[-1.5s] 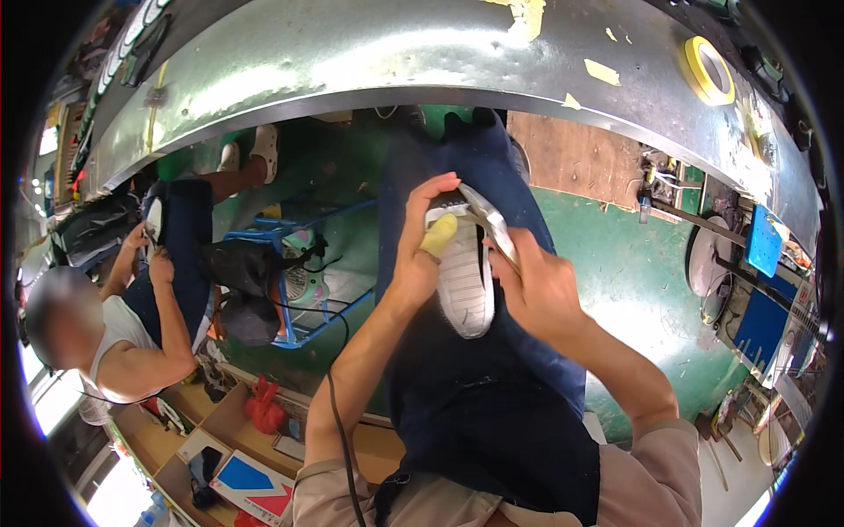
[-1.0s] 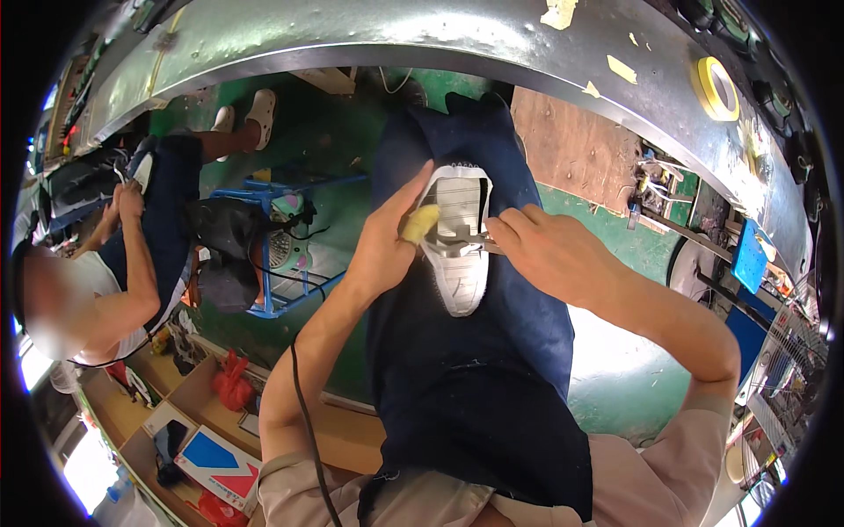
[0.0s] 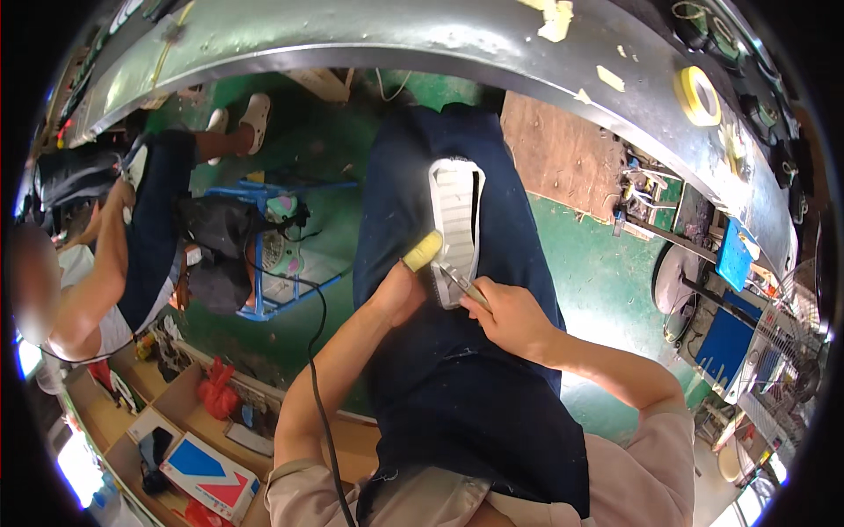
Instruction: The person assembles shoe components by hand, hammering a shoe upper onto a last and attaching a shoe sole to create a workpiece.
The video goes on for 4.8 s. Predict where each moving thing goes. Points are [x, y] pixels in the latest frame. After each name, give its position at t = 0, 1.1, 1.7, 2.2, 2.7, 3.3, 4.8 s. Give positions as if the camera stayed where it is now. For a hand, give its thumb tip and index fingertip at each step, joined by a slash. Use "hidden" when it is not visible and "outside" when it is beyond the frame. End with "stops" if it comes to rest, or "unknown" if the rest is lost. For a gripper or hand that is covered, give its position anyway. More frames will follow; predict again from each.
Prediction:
black shoe on green last: [454, 232] [449, 230] [447, 231] [483, 238] [458, 237] [449, 233] [449, 228]
metal lasting pliers: [466, 287] [478, 201] [450, 194] [531, 232] [515, 287] [460, 240] [482, 282]
left hand: [428, 231]/[457, 237] [426, 218]/[420, 178] [451, 224]/[415, 166] [406, 235]/[421, 209] [410, 198]/[441, 198] [412, 216]/[421, 196] [447, 255]/[413, 200]
right hand: [463, 297]/[478, 292] [491, 230]/[507, 221] [464, 220]/[473, 206] [509, 256]/[503, 248] [511, 290]/[502, 302] [472, 265]/[485, 259] [493, 304]/[507, 291]

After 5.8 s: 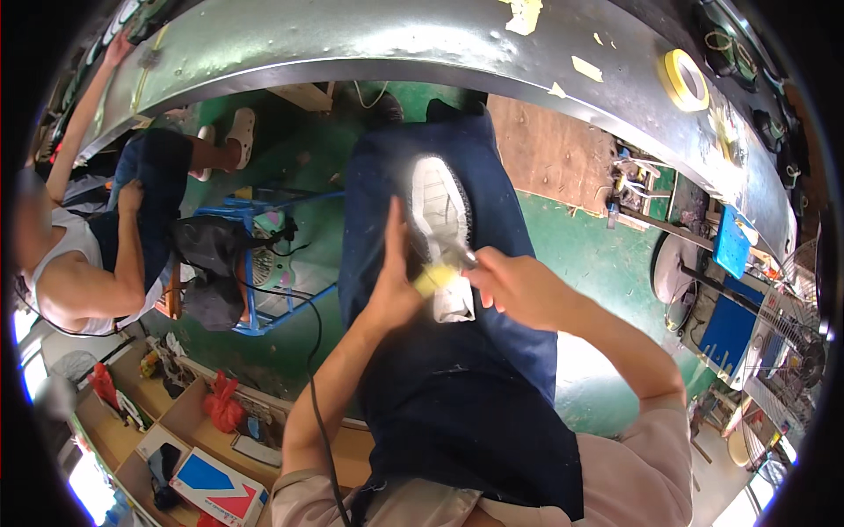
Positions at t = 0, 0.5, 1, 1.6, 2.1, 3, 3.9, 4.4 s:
black shoe on green last: [440, 237] [426, 235] [426, 243] [431, 252] [409, 265] [693, 42] hidden hidden
metal lasting pliers: [460, 256] [444, 256] [521, 248] [649, 95] [651, 70] stops
left hand: [450, 267]/[393, 200] [403, 229]/[404, 192] [392, 202]/[435, 200] [378, 209]/[434, 210] [349, 217]/[405, 204] [339, 9]/outside outside/[238, 4] [296, 29]/[241, 33]
right hand: [473, 281]/[483, 265] [447, 269]/[454, 270] [524, 232]/[502, 239] [631, 101]/[648, 75] [476, 286]/[466, 223] unknown

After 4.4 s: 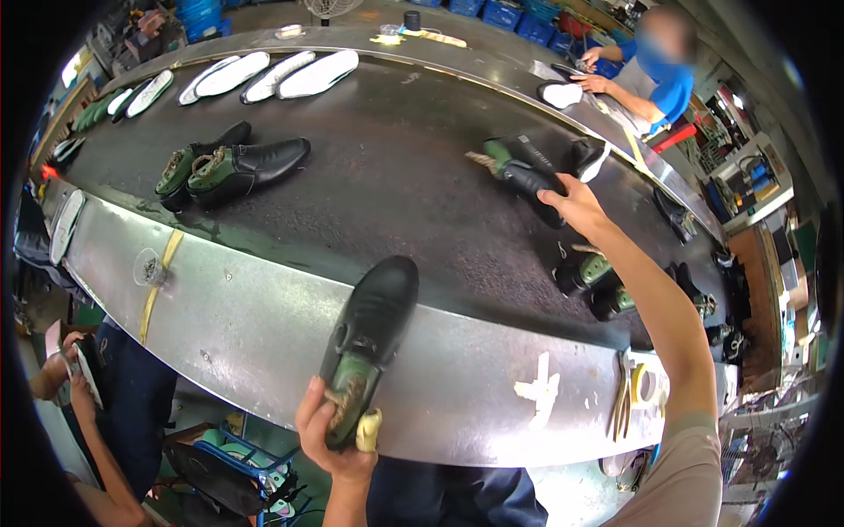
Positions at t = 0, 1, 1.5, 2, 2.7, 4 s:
metal lasting pliers: [621, 394] [621, 394] [621, 394] [626, 388] [477, 520] [468, 518]
black shoe on green last: [526, 178] [433, 515] [439, 510] [441, 514] [454, 526] outside
black shoe on green last: [368, 348] [361, 399] stops
left hand: [379, 413]/[324, 403] [398, 506]/[412, 492] [410, 500]/[444, 494] [431, 507]/[433, 469] [454, 513]/[448, 487] [446, 504]/[456, 488]
right hand: [541, 195]/[553, 181] outside [617, 428]/[633, 407] [626, 414]/[634, 389] [484, 526]/[462, 522] outside

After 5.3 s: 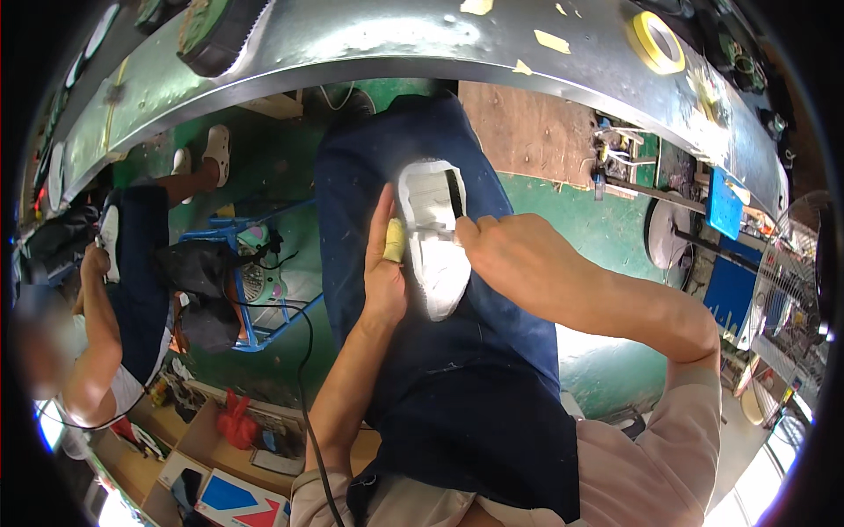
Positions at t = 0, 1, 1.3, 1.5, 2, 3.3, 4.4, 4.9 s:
metal lasting pliers: [444, 233] [439, 284] [458, 265] [457, 228] [438, 236] [414, 210] [457, 257] [435, 258]
left hand: [401, 224]/[391, 185] [397, 267]/[427, 256] [416, 275]/[404, 247] [445, 295]/[413, 241] [403, 232]/[391, 194] [415, 241]/[373, 184] [376, 207]/[403, 188] [386, 226]/[397, 195]
right hand: [487, 255]/[487, 244] [465, 305]/[473, 294] [466, 294]/[477, 295] [479, 246]/[494, 239] [476, 251]/[481, 241] [425, 233]/[443, 222] [473, 278]/[480, 271] [454, 276]/[468, 269]

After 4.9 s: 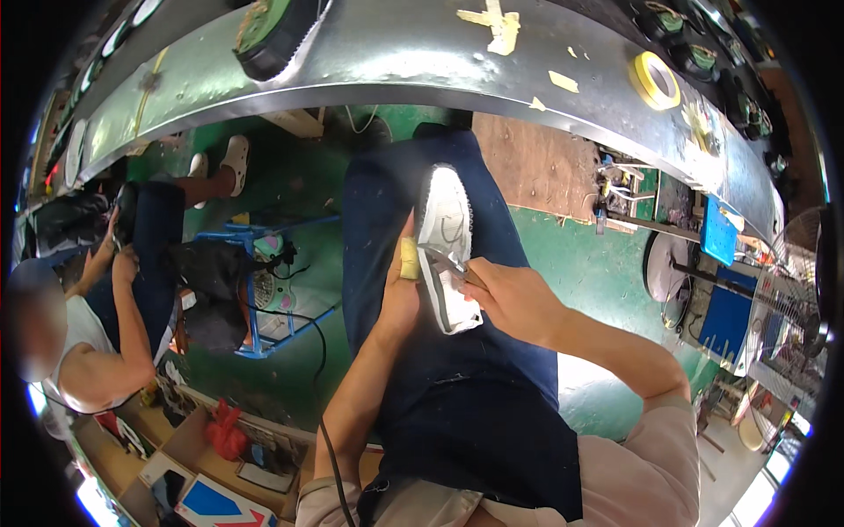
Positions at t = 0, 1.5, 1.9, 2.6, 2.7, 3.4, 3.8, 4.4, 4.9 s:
metal lasting pliers: [452, 269] [469, 274] [470, 266] [440, 222] [467, 209] [573, 74] [594, 76] stops
black shoe on green last: [447, 249] [438, 253] [435, 256] [439, 255] [429, 254] [432, 275] [418, 242] outside outside
black shoe on green last: [280, 34] [280, 34] [280, 34] [280, 34] [280, 34] [280, 34] [280, 34] [280, 34] [335, 68]
left hand: [405, 240]/[416, 213] [460, 297]/[390, 233] [387, 231]/[407, 213] [445, 246]/[422, 213] [408, 229]/[407, 210] [373, 239]/[438, 233] [373, 227]/[437, 217] [301, 81]/[232, 75] [379, 149]/[306, 127]
right hand: [467, 288]/[480, 283] [479, 296]/[488, 278] [460, 261]/[464, 280] [450, 240]/[467, 227] [467, 239]/[479, 231] [574, 114]/[573, 84] [483, 291]/[478, 243] outside/[615, 2] [372, 160]/[317, 106]

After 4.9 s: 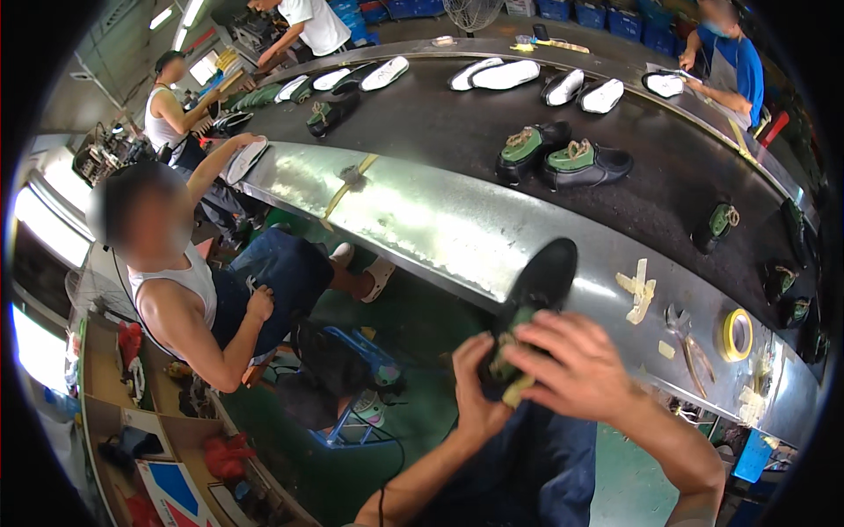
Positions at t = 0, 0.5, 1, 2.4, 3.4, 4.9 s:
metal lasting pliers: [688, 348] [688, 348] [688, 348] [581, 405] [556, 445] [530, 481]
black shoe on green last: [529, 316] [523, 444] [524, 444] [522, 447] [521, 452] [531, 448]
left hand: [529, 379]/[488, 341] [490, 442]/[495, 424] [500, 423]/[510, 415] [526, 418]/[531, 392] [522, 418]/[542, 395] [496, 438]/[499, 415]
right hand: [527, 394]/[515, 353] [523, 493]/[513, 492] [686, 348]/[703, 331] [564, 420]/[571, 417] [548, 464]/[560, 458] [551, 496]/[553, 489]

